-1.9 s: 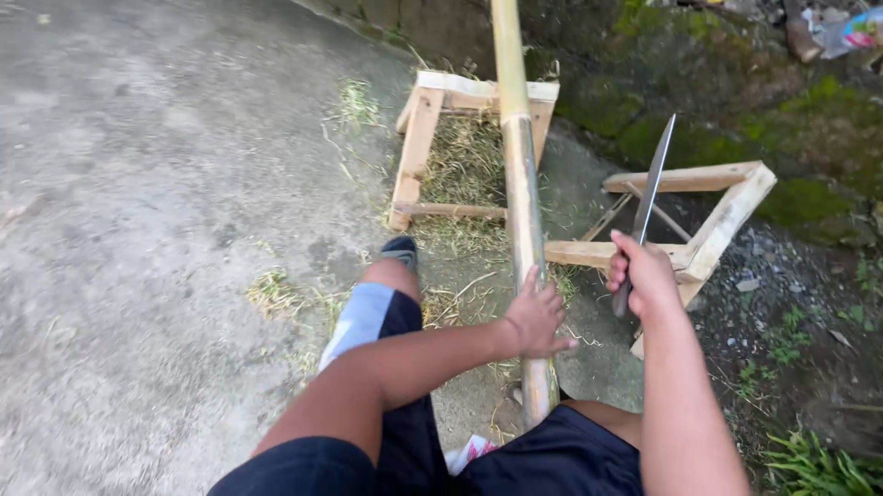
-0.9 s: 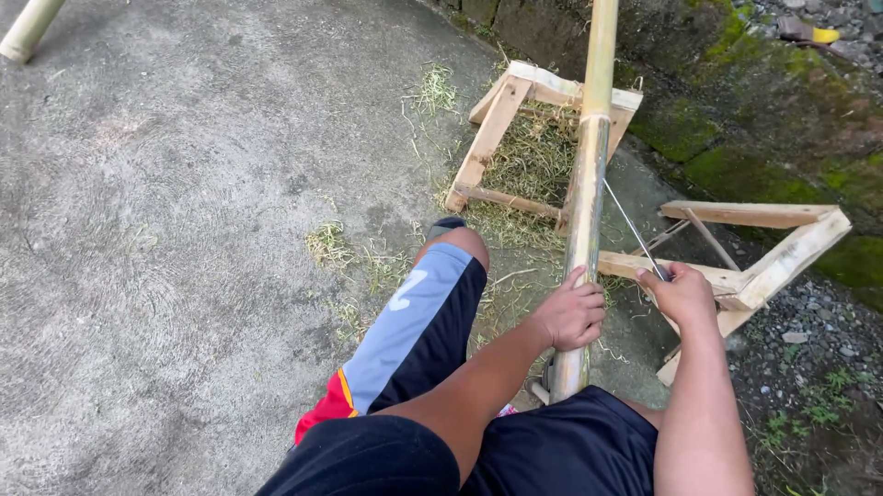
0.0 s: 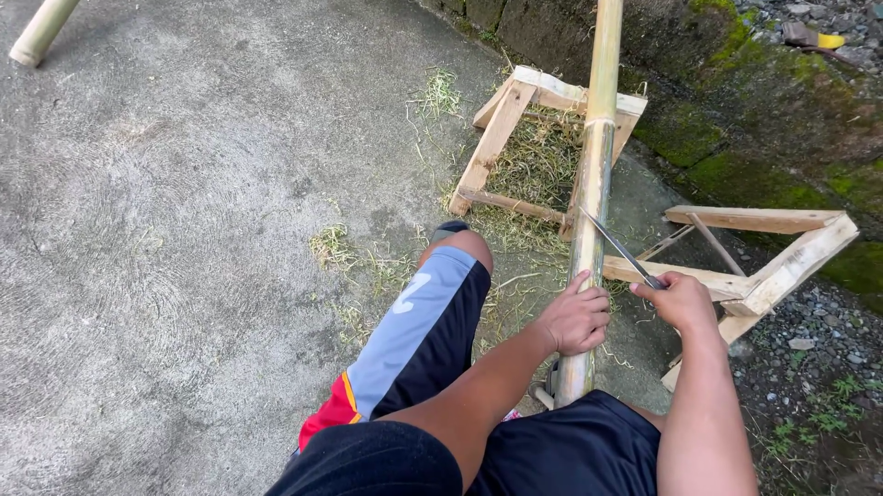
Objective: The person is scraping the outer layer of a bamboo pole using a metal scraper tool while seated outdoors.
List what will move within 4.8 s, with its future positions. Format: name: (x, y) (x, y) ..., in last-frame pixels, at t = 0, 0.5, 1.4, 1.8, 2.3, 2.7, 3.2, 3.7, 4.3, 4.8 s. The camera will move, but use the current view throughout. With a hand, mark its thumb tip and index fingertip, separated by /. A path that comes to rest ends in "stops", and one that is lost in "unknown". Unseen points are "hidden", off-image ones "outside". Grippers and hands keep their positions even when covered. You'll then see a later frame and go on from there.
long metal knife with dark handle: (628, 256) (624, 255) (627, 256) (625, 255) (627, 286) (627, 314) (628, 317) (627, 311) (629, 307) (625, 294)
left hand: (604, 330)/(600, 325) (603, 331)/(600, 327) (604, 332)/(600, 326) (601, 332)/(598, 327) (606, 365)/(603, 347) (599, 257)/(586, 248) (592, 267)/(583, 261) (597, 256)/(585, 256) (598, 259)/(587, 253) (596, 246)/(587, 235)
right hand: (631, 289)/(654, 295) (627, 289)/(650, 295) (629, 287)/(649, 297) (628, 288)/(649, 297) (636, 295)/(665, 322) (635, 322)/(676, 346) (623, 329)/(670, 343) (618, 319)/(663, 339) (622, 316)/(669, 335) (616, 303)/(658, 322)

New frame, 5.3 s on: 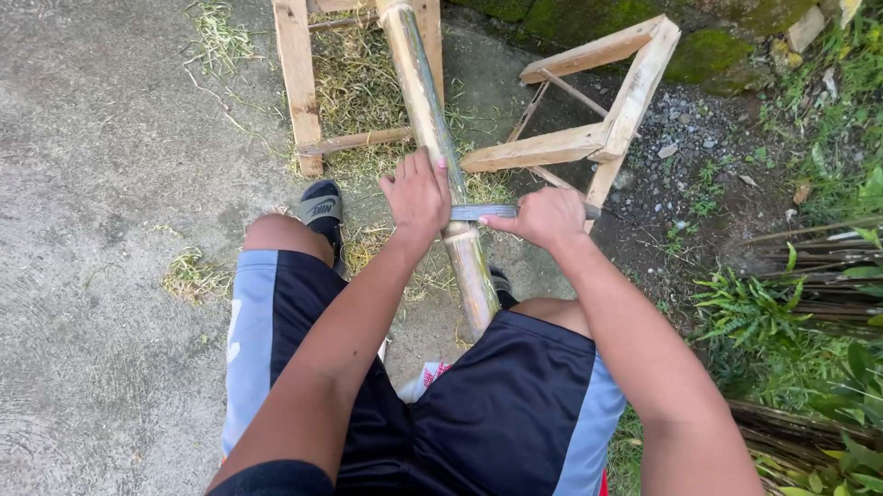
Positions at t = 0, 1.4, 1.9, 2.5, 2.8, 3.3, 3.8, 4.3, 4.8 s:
long metal knife with dark handle: (491, 212) (478, 159) (473, 158) (449, 101) (457, 128) (454, 118) (458, 122) (455, 116) (450, 97)
left hand: (441, 164)/(424, 149) (425, 120)/(418, 114) (422, 95)/(417, 93) (396, 42)/(391, 40) (403, 69)/(397, 66) (409, 60)/(399, 55) (420, 67)/(407, 59) (414, 59)/(399, 55) (409, 45)/(397, 35)
right hand: (482, 227)/(532, 223) (466, 181)/(510, 180) (461, 167)/(501, 162) (442, 118)/(492, 127) (452, 140)/(502, 147) (450, 132)/(500, 140) (452, 135)/(499, 141) (446, 126)/(495, 133) (442, 107)/(494, 116)

